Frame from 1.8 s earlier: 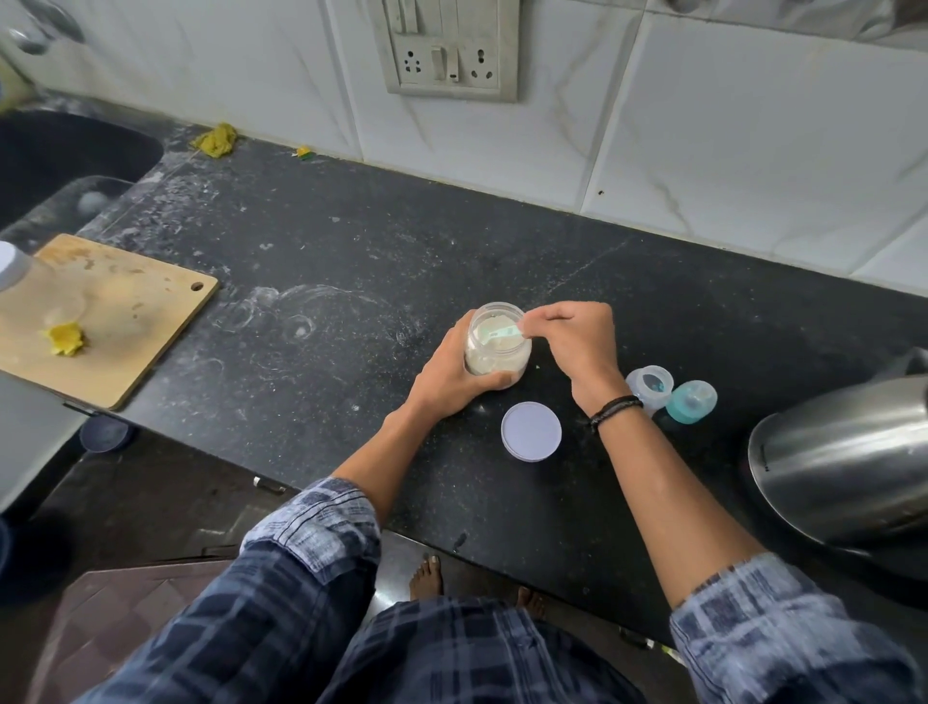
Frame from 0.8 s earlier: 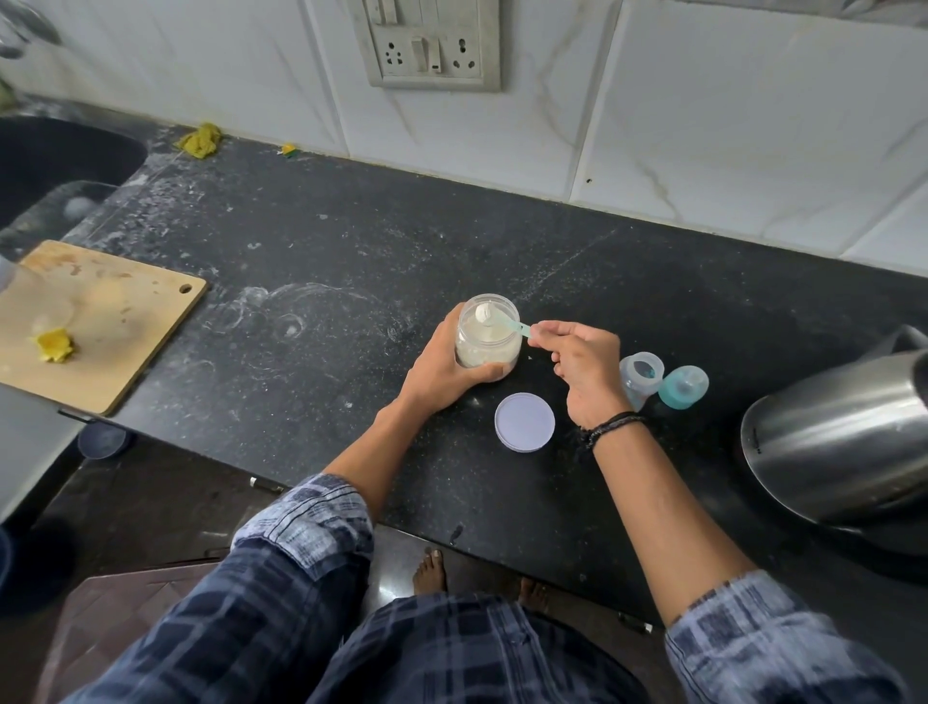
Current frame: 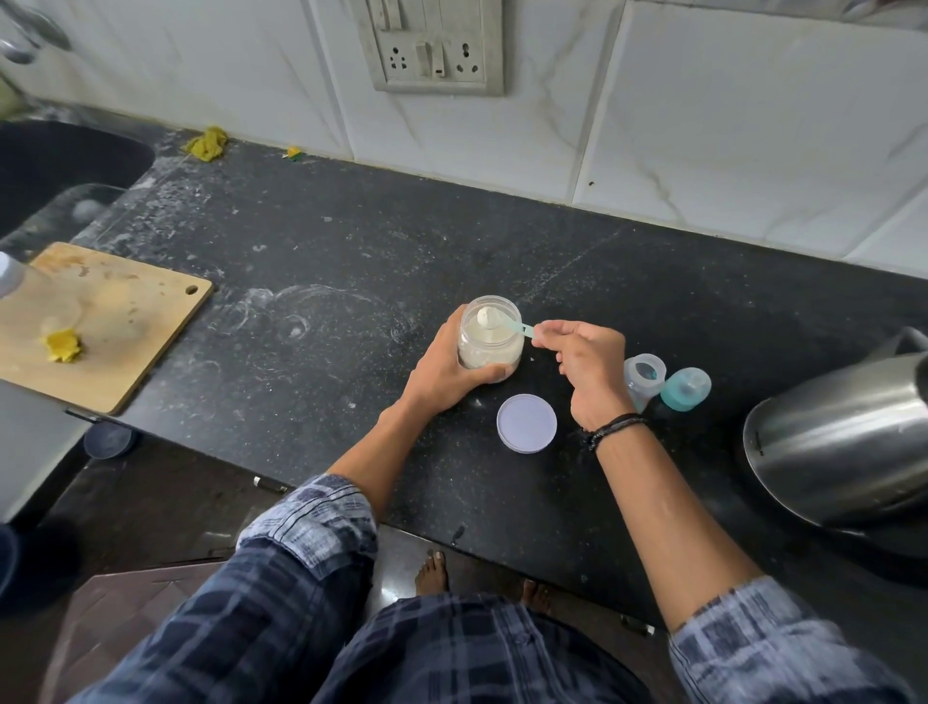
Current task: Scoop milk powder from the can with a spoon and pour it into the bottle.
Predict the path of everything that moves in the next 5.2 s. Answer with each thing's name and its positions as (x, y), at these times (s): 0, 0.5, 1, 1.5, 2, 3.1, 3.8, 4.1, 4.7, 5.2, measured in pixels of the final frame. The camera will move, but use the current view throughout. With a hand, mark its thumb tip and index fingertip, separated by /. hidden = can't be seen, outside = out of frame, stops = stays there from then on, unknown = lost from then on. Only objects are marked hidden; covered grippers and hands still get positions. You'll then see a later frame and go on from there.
small mint-green measuring scoop: (510, 325) (514, 324) (506, 323) (481, 323) (495, 322) (618, 323) (689, 371) (686, 371) (681, 374) (678, 380)
left hand: (506, 371)/(488, 312) (510, 369)/(490, 309) (511, 368)/(490, 310) (511, 370)/(488, 303) (509, 371)/(488, 310) (516, 365)/(504, 301) (653, 411)/(623, 346) (650, 406)/(633, 357) (659, 403)/(639, 355) (660, 405)/(640, 356)
right hand: (538, 340)/(538, 333) (541, 337)/(542, 329) (532, 314)/(529, 313) (495, 311)/(481, 312) (521, 320)/(514, 311) (651, 344)/(652, 336) (718, 391)/(729, 381) (713, 393)/(720, 379) (716, 394)/(712, 380) (711, 403)/(706, 391)

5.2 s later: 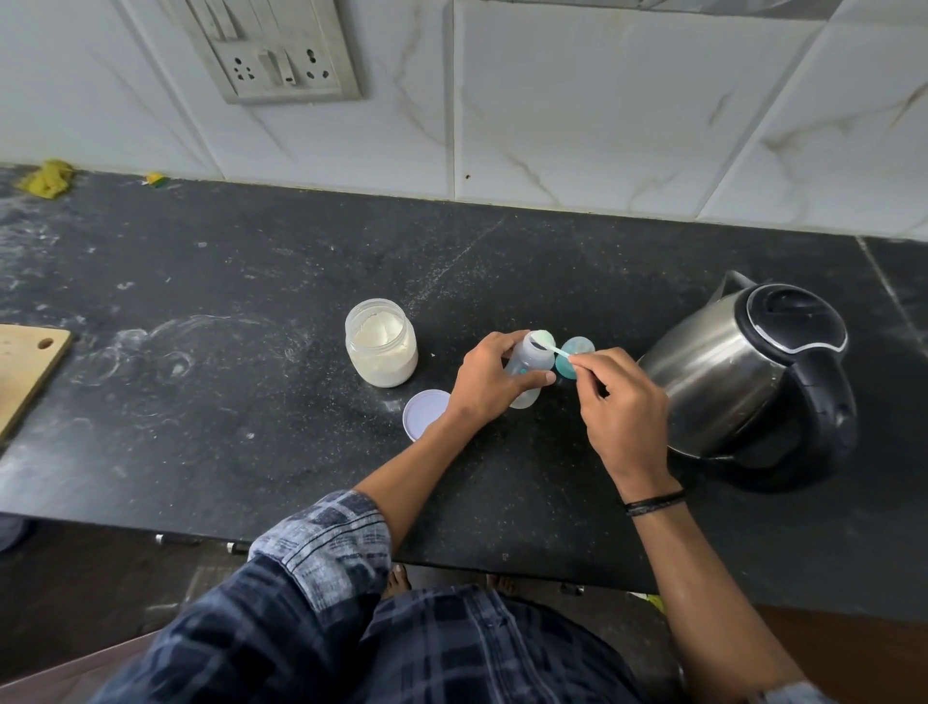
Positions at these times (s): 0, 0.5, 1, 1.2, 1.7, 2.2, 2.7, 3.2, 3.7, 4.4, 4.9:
small mint-green measuring scoop: (555, 350) (556, 350) (556, 347) (555, 346) (554, 350) (549, 349) (549, 349) (562, 343) (570, 337) (433, 306) (379, 325)
left hand: (549, 376)/(527, 334) (549, 378)/(528, 333) (548, 376)/(532, 336) (547, 376)/(531, 337) (546, 378)/(530, 339) (545, 377)/(528, 342) (543, 377)/(527, 342) (545, 381)/(528, 342) (549, 373)/(528, 331) (477, 383)/(461, 352) (460, 399)/(449, 374)
right hand: (586, 366)/(580, 356) (587, 371)/(582, 361) (589, 368)/(585, 356) (588, 368)/(584, 356) (587, 372)/(582, 361) (581, 371)/(576, 361) (580, 369)/(576, 356) (588, 366)/(591, 354) (589, 365)/(596, 358) (461, 309)/(458, 298) (391, 309)/(375, 310)

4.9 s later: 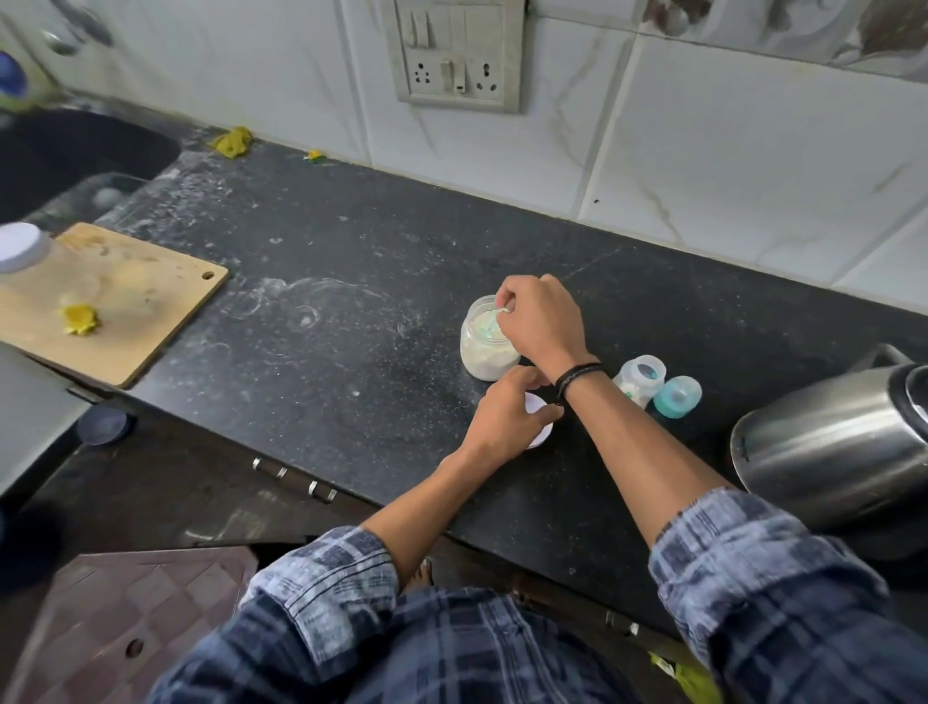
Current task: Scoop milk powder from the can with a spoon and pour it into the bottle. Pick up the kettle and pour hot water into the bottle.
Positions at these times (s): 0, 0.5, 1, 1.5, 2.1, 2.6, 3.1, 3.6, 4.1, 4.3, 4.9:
steel electric kettle with black handle: (838, 446) (838, 446) (838, 446) (838, 446) (838, 446) (850, 444) (845, 456) (790, 446) (775, 428) (774, 422) (762, 416)
left hand: (560, 407)/(552, 381) (546, 416)/(545, 384) (587, 434)/(599, 402) (711, 479)/(729, 447) (782, 502)/(794, 468) (719, 455)/(736, 439) (658, 411)/(657, 375) (656, 411)/(627, 358) (654, 395)/(631, 348) stops
right hand: (514, 307)/(499, 305) (551, 293)/(548, 286) (646, 405)/(640, 396) (802, 476)/(796, 468) (927, 511)/outside (922, 493)/outside outside (921, 467)/outside (887, 422)/(885, 417) (880, 410)/(889, 417) (850, 393)/(855, 382)

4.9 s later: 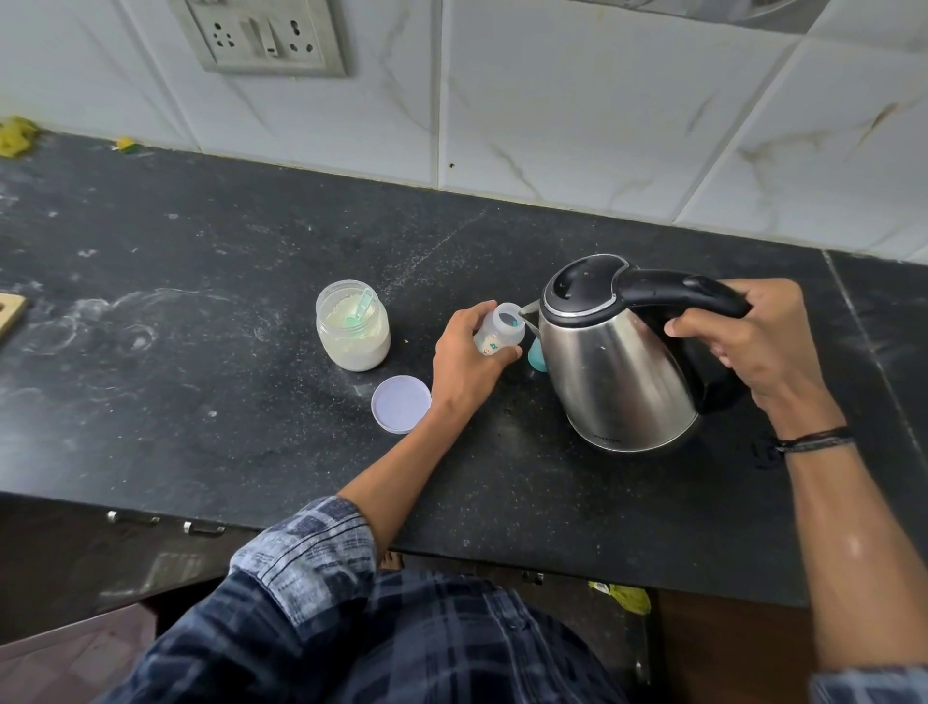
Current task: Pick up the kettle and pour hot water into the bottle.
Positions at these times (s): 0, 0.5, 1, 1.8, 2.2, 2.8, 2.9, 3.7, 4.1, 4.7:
left hand: (516, 351)/(491, 307) (514, 353)/(488, 309) (510, 354)/(483, 312) (509, 355)/(479, 313) stops
right hand: (666, 324)/(670, 313) (659, 313)/(663, 310) (651, 313)/(661, 314) (642, 310)/(663, 315) (641, 312)/(657, 314) (640, 313)/(658, 315) (639, 312)/(657, 313) (636, 310)/(652, 310) stops

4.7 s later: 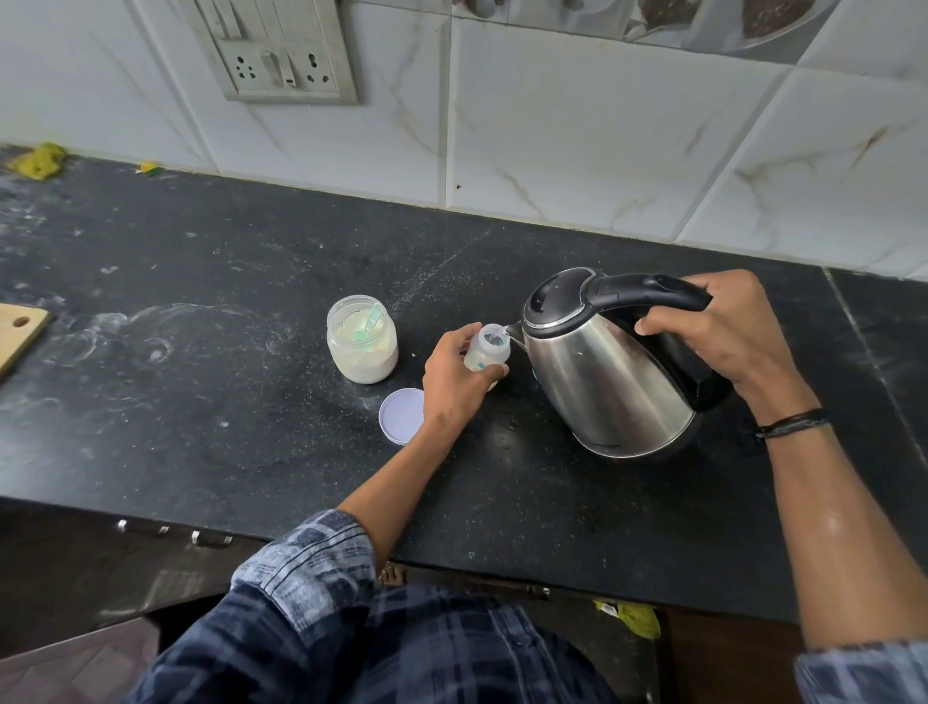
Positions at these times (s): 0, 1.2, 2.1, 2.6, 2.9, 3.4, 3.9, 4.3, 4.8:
clear baby bottle: (489, 350) (485, 349) (483, 351) (486, 353) (485, 353) (489, 355) (495, 352) (512, 352) (510, 366)
steel electric kettle with black handle: (606, 364) (604, 363) (605, 363) (604, 363) (604, 363) (605, 364) (610, 364) (628, 370) (666, 378)
left hand: (505, 371)/(479, 329) (502, 370)/(474, 328) (500, 372)/(473, 333) (503, 374)/(475, 333) (502, 373)/(473, 334) (507, 374)/(480, 336) (515, 368)/(487, 328) (530, 368)/(504, 327) (527, 381)/(498, 341)
right hand: (636, 321)/(652, 319) (634, 319)/(647, 320) (631, 319)/(651, 323) (629, 321)/(644, 319) (630, 320)/(645, 320) (630, 320)/(646, 317) (645, 323)/(663, 326) (681, 337)/(693, 334) (748, 380)/(768, 394)

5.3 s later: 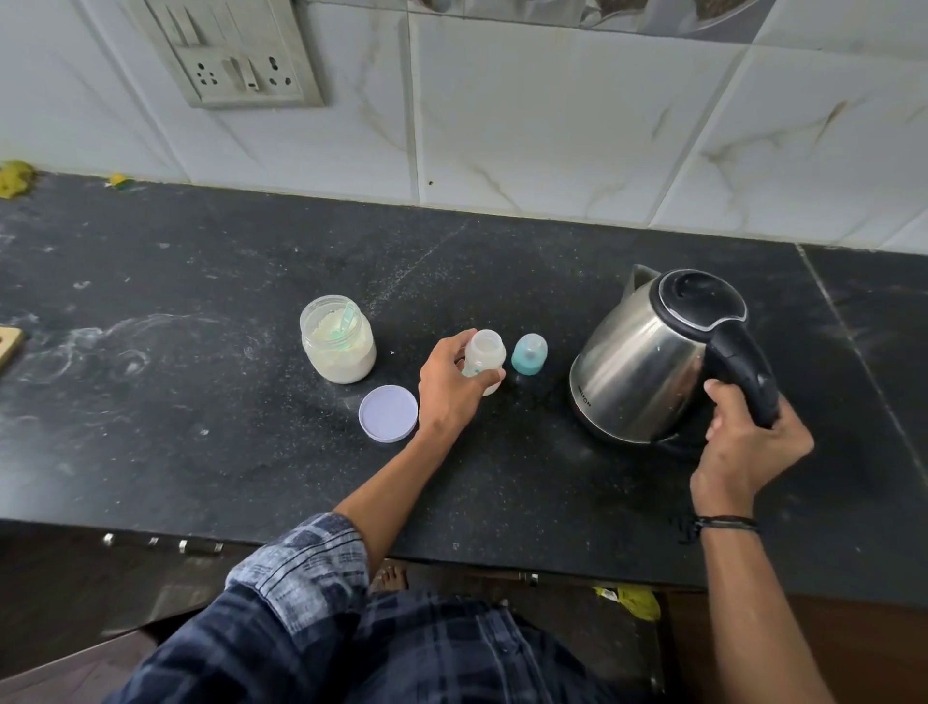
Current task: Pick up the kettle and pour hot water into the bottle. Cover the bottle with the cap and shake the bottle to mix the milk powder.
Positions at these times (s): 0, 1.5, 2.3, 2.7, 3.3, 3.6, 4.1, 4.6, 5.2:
teal bottle cap with clear cover: (529, 354) (529, 354) (529, 354) (531, 354) (501, 331) (493, 333) stops
left hand: (499, 373)/(471, 337) (505, 375)/(478, 333) (484, 389)/(466, 344) (490, 386)/(465, 340) (501, 374)/(476, 336) stops
right hand: (708, 379)/(723, 406) (665, 430)/(720, 439) (532, 375)/(544, 338) (524, 368)/(530, 331) (497, 349)/(505, 302) (483, 350)/(493, 305) (489, 363)/(514, 306) (486, 363)/(512, 302) (474, 354)/(510, 303)

